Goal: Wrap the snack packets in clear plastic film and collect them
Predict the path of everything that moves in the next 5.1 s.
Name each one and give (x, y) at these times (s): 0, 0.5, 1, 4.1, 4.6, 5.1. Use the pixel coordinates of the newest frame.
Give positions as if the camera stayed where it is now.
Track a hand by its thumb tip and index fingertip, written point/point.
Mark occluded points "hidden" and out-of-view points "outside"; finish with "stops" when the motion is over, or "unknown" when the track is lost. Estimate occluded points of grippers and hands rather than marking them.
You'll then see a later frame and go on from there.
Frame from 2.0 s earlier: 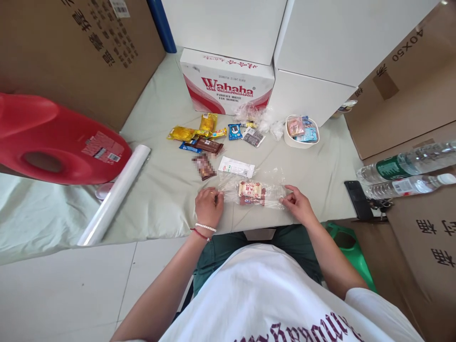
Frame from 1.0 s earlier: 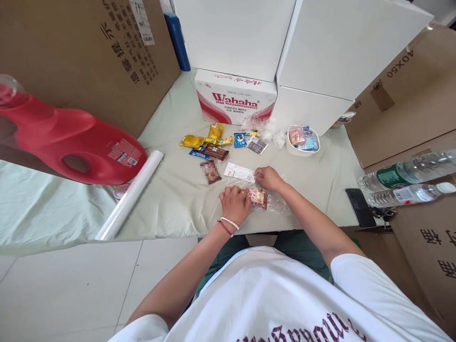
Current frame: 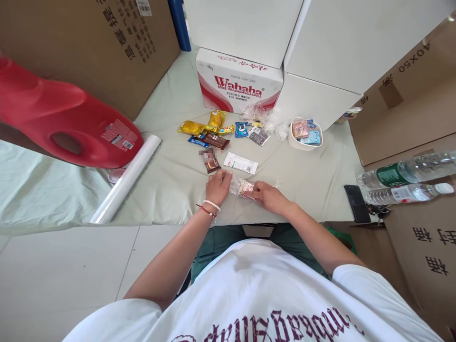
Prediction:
red and cream snack packets: (247, 189) (256, 190) (257, 193) (317, 129) stops
clear plastic film piece: (244, 188) (258, 190) (263, 202) hidden hidden hidden
clear plastic film piece: hidden hidden hidden (254, 113) (273, 182) (268, 194)
left hand: (229, 177)/(230, 177) (261, 198)/(261, 189) (260, 207)/(260, 190) (216, 202)/(222, 197) (222, 197)/(222, 196) (269, 195)/(260, 192)
right hand: (252, 198)/(244, 195) (260, 209)/(252, 205) (278, 209)/(277, 208) (250, 115)/(251, 114) (289, 187)/(288, 187) (271, 231)/(261, 228)

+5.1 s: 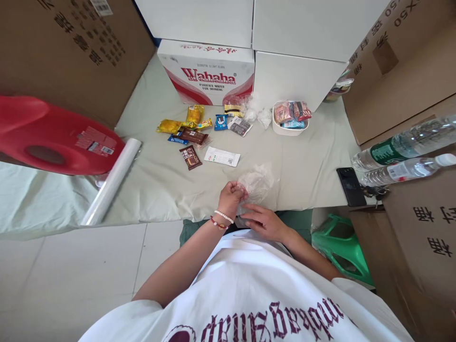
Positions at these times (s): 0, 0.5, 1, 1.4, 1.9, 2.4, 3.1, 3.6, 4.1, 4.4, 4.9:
clear plastic film piece: (255, 185) (253, 197) (249, 192) (240, 197) (246, 196) (249, 191) (243, 195) stops
long brown snack bar: (193, 136) (193, 136) (193, 136) (193, 136) (193, 136) (193, 136) (193, 136) (193, 136) (183, 153) (214, 158) (240, 189)
small brown snack packet: (190, 157) (190, 157) (190, 157) (190, 157) (190, 157) (190, 157) (190, 157) (190, 157) (190, 157) (212, 162) (240, 192)
left hand: (247, 187)/(240, 184) (230, 178)/(238, 184) (234, 179)/(240, 189) (222, 190)/(222, 195) (230, 200)/(241, 190) (234, 194)/(234, 179) (228, 194)/(227, 178) (227, 195)/(226, 178) (227, 197)/(228, 186) (227, 195)/(227, 179) (225, 192)/(225, 177)
right hand: (248, 222)/(239, 220) (273, 189)/(270, 190) (259, 188)/(258, 189) (261, 170)/(260, 174) (254, 188)/(254, 182) (261, 171)/(257, 167) (255, 156)/(253, 158) (196, 144)/(200, 134) (187, 162)/(191, 154) (216, 171)/(216, 162) (244, 197)/(243, 183)

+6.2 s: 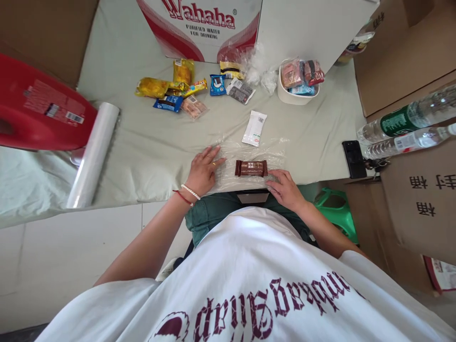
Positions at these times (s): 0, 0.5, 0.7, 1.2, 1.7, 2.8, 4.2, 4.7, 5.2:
clear plastic film piece: (249, 166) (250, 167) (251, 160) (252, 159) (237, 161) (244, 165) (247, 173) (244, 166) (240, 162)
long brown snack bar: (251, 168) (251, 168) (251, 168) (254, 162) (249, 164) (247, 165) (243, 166) (240, 163) (238, 159)
small brown snack packet: (251, 171) (251, 171) (251, 171) (254, 164) hidden (247, 166) (243, 167) (241, 164) (239, 160)
left hand: (213, 171)/(226, 160) (223, 178)/(224, 177) (218, 157)/(217, 156) (236, 175)/(245, 168) (251, 175)/(255, 168) (225, 158)/(223, 157) (239, 181)/(244, 167) (245, 165)/(237, 162) (239, 159)/(233, 162)
right hand: (270, 189)/(264, 184) (278, 168)/(276, 169) (282, 164)/(280, 165) (264, 145)/(264, 129) (258, 164)/(249, 163) (256, 179)/(242, 173) (248, 154)/(247, 158) (249, 154)/(249, 158) (244, 157)/(240, 158)

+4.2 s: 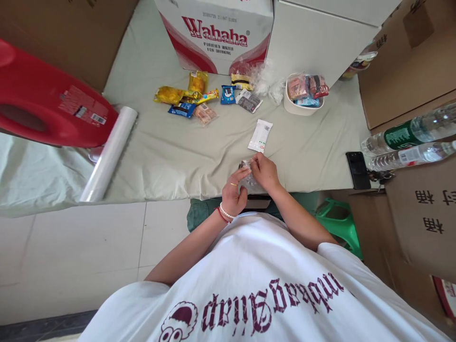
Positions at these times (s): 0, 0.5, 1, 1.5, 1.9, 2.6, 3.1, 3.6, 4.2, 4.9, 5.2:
clear plastic film piece: (250, 178) (248, 170) (244, 167) (255, 171) (260, 167) (290, 114) (307, 83) (311, 82) stops
clear plastic film piece: hidden hidden hidden hidden hidden hidden (277, 91) (272, 89) (278, 135) (255, 173) (255, 173)
long brown snack bar: (247, 171) (244, 168) (243, 164) (255, 170) (260, 167) (290, 114) (307, 83) (311, 82) stops
small brown snack packet: (247, 172) (245, 169) (243, 165) (255, 171) (259, 169) (290, 116) (308, 86) hidden hidden hidden hidden
left hand: (243, 185)/(248, 172) (249, 170)/(242, 167) (243, 164)/(238, 166) (268, 199)/(270, 202) (254, 169)/(251, 170) (233, 169)/(233, 164) (212, 174)/(214, 172) (212, 175)/(214, 172) (216, 169)/(217, 171) (257, 171)/(251, 167) (239, 162)/(235, 169)
right hand: (252, 160)/(251, 163) (253, 160)/(253, 163) (248, 162)/(245, 163) (263, 170)/(265, 168) (268, 172)/(267, 166) unknown

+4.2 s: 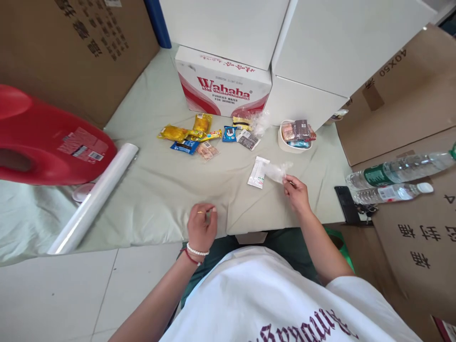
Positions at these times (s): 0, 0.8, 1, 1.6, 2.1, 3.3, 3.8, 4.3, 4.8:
clear plastic film piece: (276, 172) (255, 209) (256, 210) (254, 207) (231, 200) (280, 210) (275, 194) (240, 202) (235, 192)
left hand: (218, 209)/(219, 210) (259, 210)/(253, 205) (242, 202)/(237, 208) (234, 201)/(235, 201) (244, 205)/(237, 205) (250, 198)/(247, 197) (312, 221)/(313, 197) unknown
right hand: (283, 180)/(280, 177) (266, 210)/(263, 208) (281, 208)/(278, 207) (285, 212)/(282, 202) (249, 216)/(247, 218) (268, 206)/(262, 208) unknown

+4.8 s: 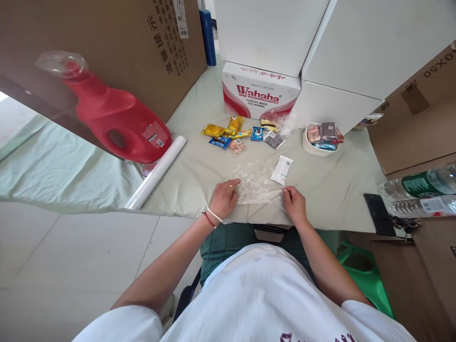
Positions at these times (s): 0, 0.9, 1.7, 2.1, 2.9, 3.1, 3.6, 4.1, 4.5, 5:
square blue snack packet: (257, 134) (257, 134) (257, 134) (257, 134) (258, 129) (224, 137) (213, 140) (278, 204) (281, 187) (267, 179)
long blue snack packet: (220, 143) (220, 143) (220, 143) (220, 143) (220, 143) (220, 143) (211, 146) (269, 206) (271, 187) (258, 188)
left hand: (234, 192)/(243, 184) (239, 196)/(244, 179) (243, 188)/(243, 178) (239, 199)/(240, 180) (241, 197)/(239, 180) (241, 197)/(239, 180) (239, 197)/(239, 180) (242, 202)/(237, 178) unknown
right hand: (285, 190)/(282, 192) (250, 227)/(241, 216) (242, 222)/(240, 207) (285, 176)/(282, 173) (260, 134)/(259, 126) (231, 139)/(227, 136) (216, 146)/(217, 139) (278, 211)/(269, 200) (278, 196)/(274, 183) (266, 187)/(265, 177)

